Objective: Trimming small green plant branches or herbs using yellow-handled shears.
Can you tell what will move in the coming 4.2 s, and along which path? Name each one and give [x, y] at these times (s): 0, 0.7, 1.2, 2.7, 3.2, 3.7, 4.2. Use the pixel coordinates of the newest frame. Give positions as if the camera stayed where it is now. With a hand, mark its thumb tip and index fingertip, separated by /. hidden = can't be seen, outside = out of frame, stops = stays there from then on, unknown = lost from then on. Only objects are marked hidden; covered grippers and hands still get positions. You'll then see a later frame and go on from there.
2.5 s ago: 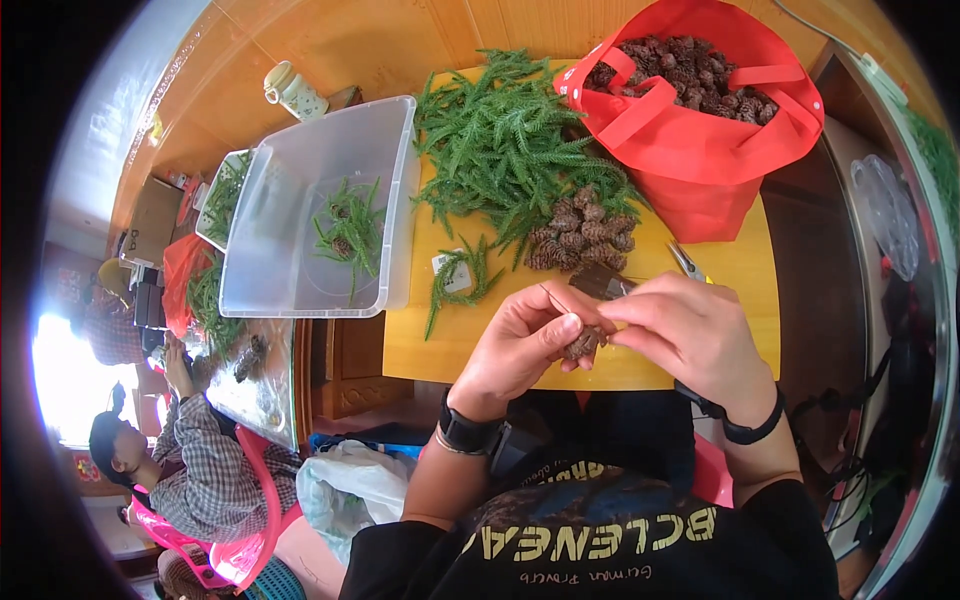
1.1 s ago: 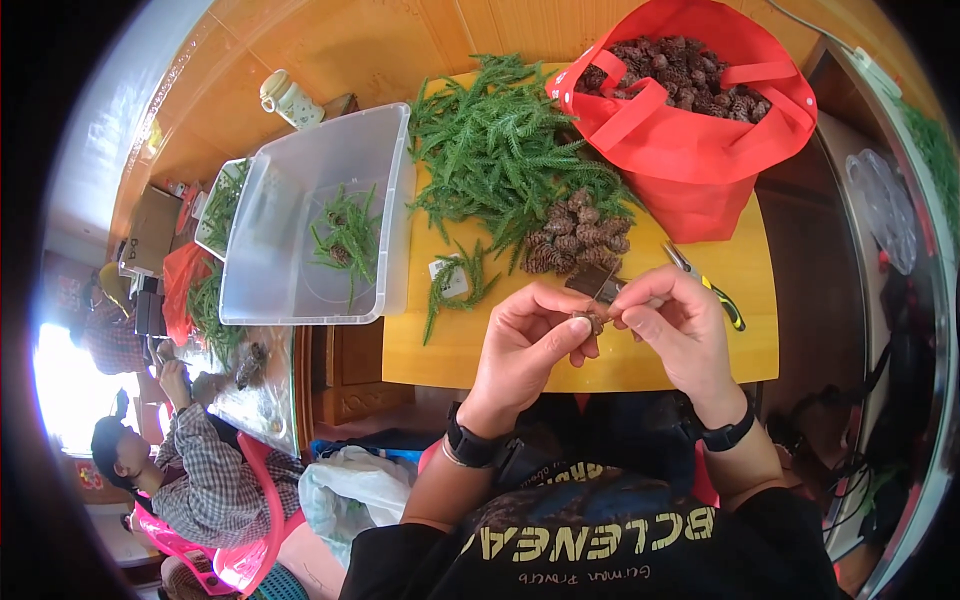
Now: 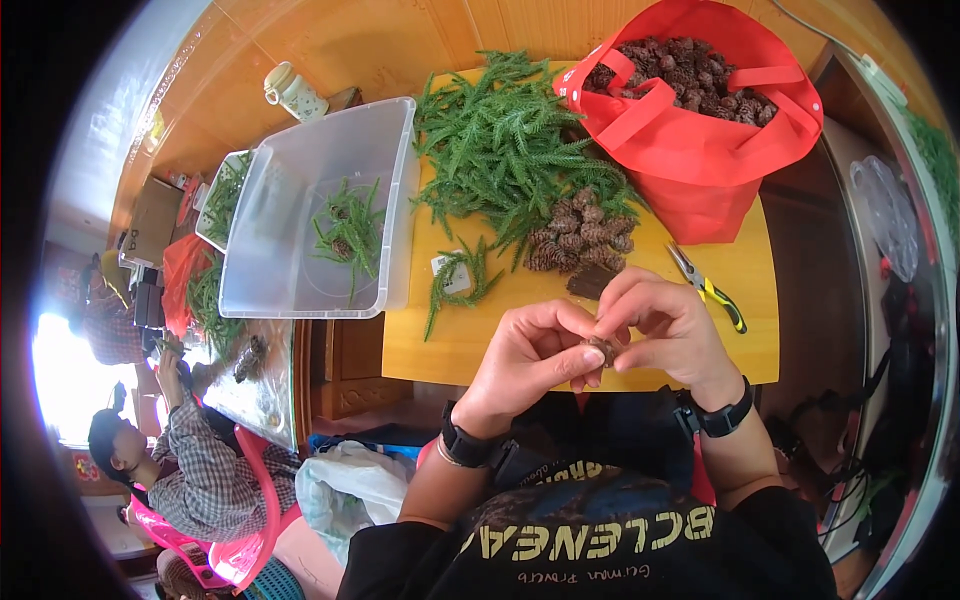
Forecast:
small brown pine cone with wire: [598, 351] [602, 358] [614, 335] [588, 323] [593, 324] [586, 303] [598, 304]
yellow and black pliers: [703, 285] [703, 285] [703, 285] [672, 347] [673, 352] [668, 349] [666, 353]
left hand: [593, 353]/[596, 337] [603, 369]/[597, 345] [613, 348]/[602, 335] [568, 299]/[597, 298] [573, 307]/[595, 302] [579, 309]/[576, 283] [590, 319]/[577, 302]
right hand: [617, 374]/[604, 332] [623, 372]/[627, 352] [612, 342]/[628, 332] [687, 394]/[689, 376] [686, 394]/[697, 388] [677, 391]/[695, 391] [670, 399]/[669, 393]

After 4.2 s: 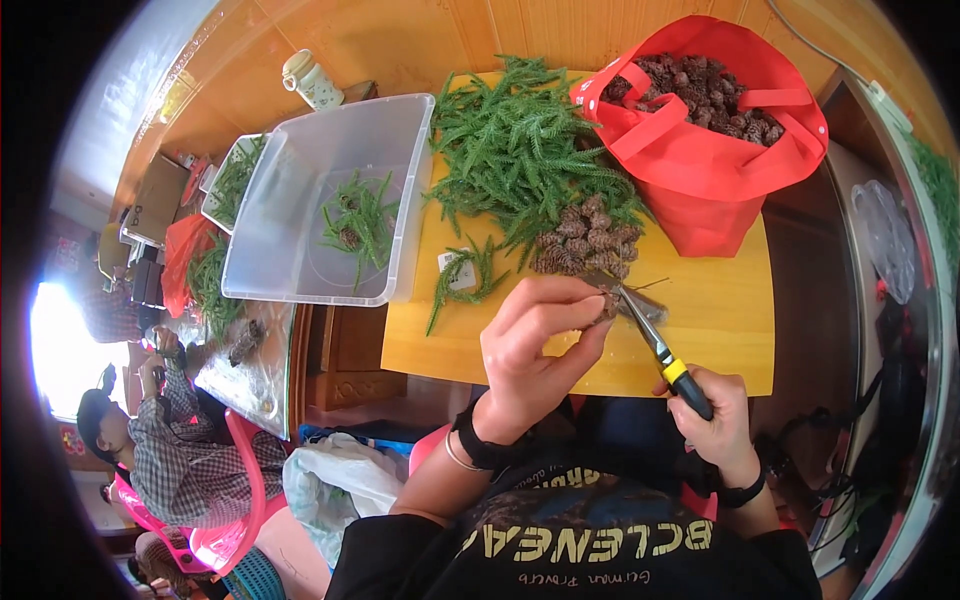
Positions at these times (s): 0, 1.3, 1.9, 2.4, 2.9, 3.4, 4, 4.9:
small brown pine cone with wire: [607, 304] [584, 289] [583, 289] [599, 302] [631, 287] [644, 298] [609, 317] [618, 328]
yellow and black pliers: [667, 358] [723, 325] [711, 311] stops
green pine sprig: [462, 274] [462, 274] [462, 274] [462, 274] [474, 263] [487, 252] [550, 315] [555, 316]
left hand: [598, 320]/[588, 301] [583, 304]/[564, 283] [568, 293]/[568, 288] [579, 305]/[578, 293] [487, 286]/[467, 264] [474, 276]/[474, 271] [509, 292]/[540, 254] [540, 301]/[532, 294]
right hand: [670, 404]/[669, 398] [722, 374]/[724, 363] [711, 343]/[720, 330] [622, 310]/[612, 275] [630, 293]/[623, 266] [650, 299]/[634, 276] [602, 333]/[598, 299] [609, 343]/[608, 309]

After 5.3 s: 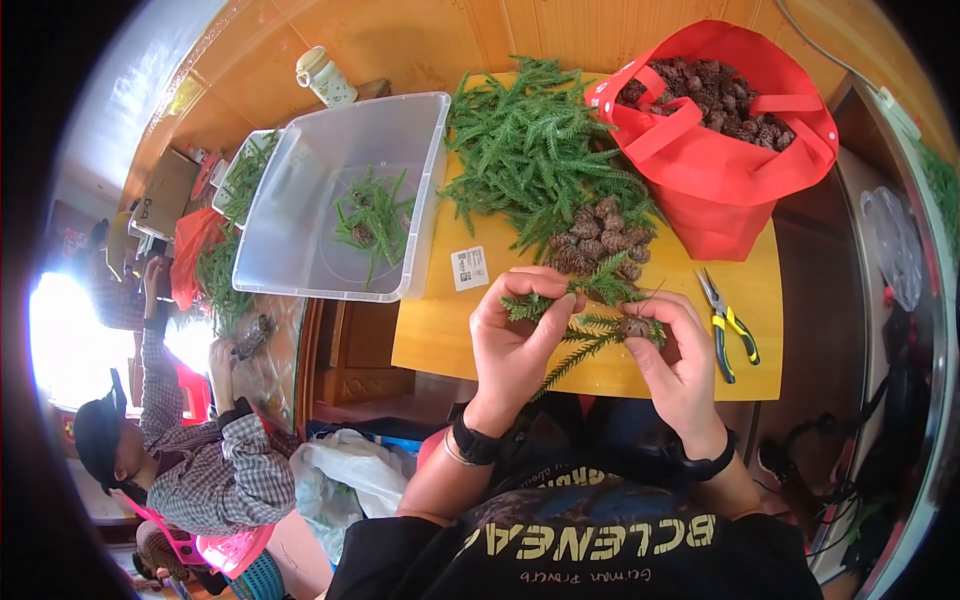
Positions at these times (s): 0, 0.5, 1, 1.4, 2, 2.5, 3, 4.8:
small brown pine cone with wire: [641, 328] [620, 344] [614, 344] [623, 330] hidden hidden hidden [592, 388]
yellow and black pliers: [723, 316] [723, 316] [723, 316] [723, 316] [723, 316] [723, 316] hidden [749, 334]
green pine sprig: [578, 312] [583, 314] [584, 316] [595, 326] [607, 329] [609, 344] [620, 373] [591, 377]
left hand: [567, 304]/[555, 291] [566, 307]/[562, 303] [571, 314]/[562, 307] [592, 326]/[588, 310] [623, 345]/[607, 318] [620, 360]/[602, 335] [621, 383]/[624, 361] [584, 382]/[568, 327]
right hand: [627, 341]/[632, 311] [629, 352]/[618, 322] [626, 352]/[618, 325] [629, 336]/[644, 309] [634, 332]/[666, 306] [661, 342]/[676, 310] [645, 374]/[641, 338] [753, 354]/[760, 358]

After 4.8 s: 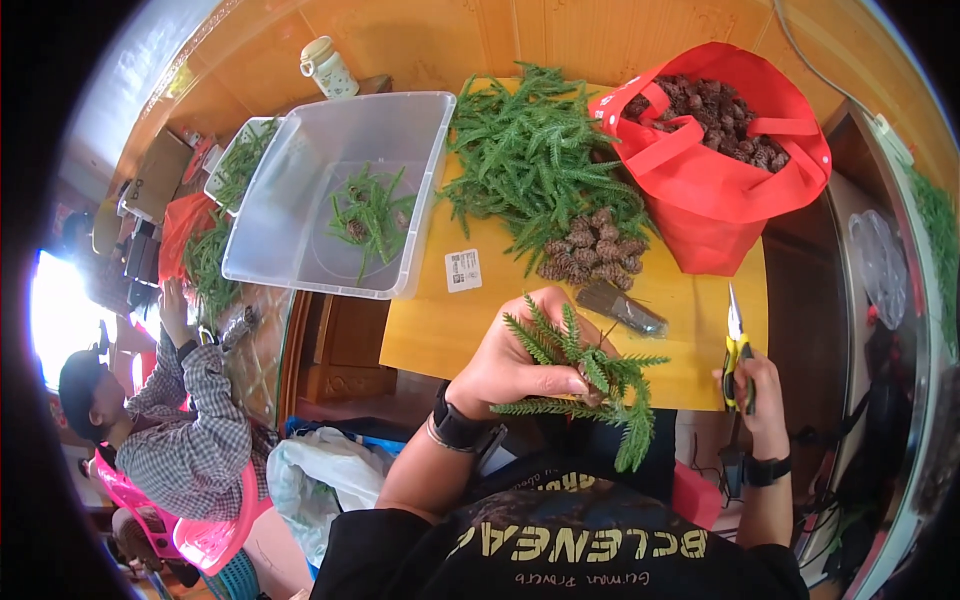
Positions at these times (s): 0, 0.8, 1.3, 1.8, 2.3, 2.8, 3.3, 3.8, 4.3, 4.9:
small brown pine cone with wire: [593, 393] [592, 428] [598, 419] [599, 414] [599, 409] [586, 402] [588, 422] [594, 412] [589, 396] [587, 407]
yellow and black pliers: [737, 348] [690, 383] [696, 381] [684, 355] [691, 370] [698, 378] [681, 374] stops
green pine sprig: [593, 382] [594, 413] [597, 410] [608, 315] [596, 399] [586, 392] [590, 408] [592, 402] stops
left hand: [586, 387]/[570, 333] [578, 429]/[583, 368] [590, 421]/[583, 370] [589, 334]/[600, 326] [593, 409]/[582, 357] [576, 407]/[569, 356] [576, 420]/[571, 364] [584, 412]/[576, 360] stops
right hand: [740, 367]/[746, 371] [713, 405]/[719, 391] [716, 399]/[729, 391] [715, 388]/[724, 383] [705, 397]/[713, 385] [711, 403]/[716, 390] [691, 405]/[699, 391] [695, 392]/[702, 385] [691, 394]/[701, 388] [691, 403]/[695, 386]

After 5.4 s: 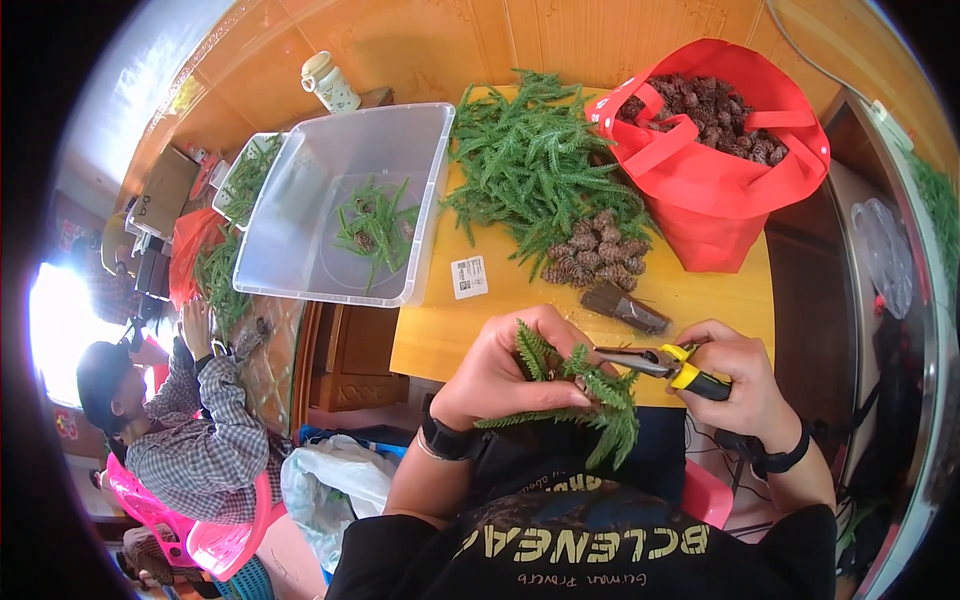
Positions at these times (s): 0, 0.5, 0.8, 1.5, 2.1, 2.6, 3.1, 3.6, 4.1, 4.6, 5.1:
small brown pine cone with wire: [583, 390] [585, 407] [585, 417] [598, 390] [592, 398] [586, 404] [585, 403] [584, 403] [585, 389] [585, 376] [585, 364]
yellow and black pliers: [675, 366] [678, 354] [677, 365] [678, 349] [679, 342] [680, 357] [682, 344] [686, 356] [695, 337] [688, 343] [690, 347]
green pine sprig: [585, 387] [588, 368] [587, 403] [594, 379] [604, 333] [583, 392] [595, 346] [583, 389] [597, 331] [580, 343] [583, 351]
left hand: [586, 403]/[567, 358] [589, 376]/[573, 354] [577, 411]/[566, 354] [592, 390]/[586, 334] [588, 344]/[603, 319] [572, 403]/[579, 340] [583, 348]/[601, 318] [572, 393]/[582, 344] [582, 346]/[592, 311] [589, 363]/[590, 323] [582, 355]/[585, 342]
right hand: [683, 401]/[690, 389] [692, 389]/[700, 377] [688, 399]/[698, 386] [694, 386]/[699, 377] [695, 382]/[708, 376] [690, 382]/[696, 377] [694, 386]/[706, 378] [693, 377]/[703, 373] [715, 367]/[734, 363] [701, 374]/[717, 366] [710, 374]/[726, 368]

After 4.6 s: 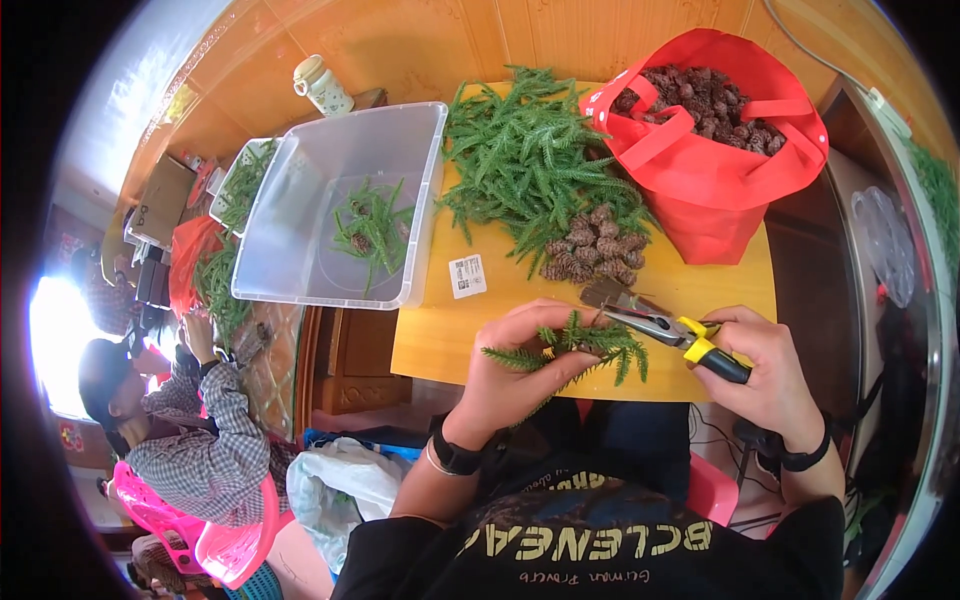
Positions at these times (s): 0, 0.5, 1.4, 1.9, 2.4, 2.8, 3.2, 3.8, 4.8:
yellow and black pliers: [690, 339] [693, 343] [691, 355] [701, 371] [705, 403] [689, 418] [691, 333] [689, 339] [690, 351]
green pine sprig: [581, 342] [584, 349] [576, 352] [580, 350] [596, 364] [574, 347] [559, 336] [567, 334] [575, 361]
left hand: [590, 361]/[590, 321] [582, 353]/[586, 340] [587, 361]/[571, 347] [586, 368]/[578, 342] [601, 397]/[603, 360] [580, 367]/[577, 341] [583, 349]/[563, 331] [577, 342]/[568, 331] [586, 357]/[583, 347]
right hand: [704, 370]/[720, 362] [713, 370]/[729, 364] [710, 385]/[732, 375] [723, 394]/[746, 381] [730, 412]/[736, 426] [735, 459]/[735, 465] [707, 375]/[726, 352] [709, 368]/[731, 354] [708, 380]/[730, 366]

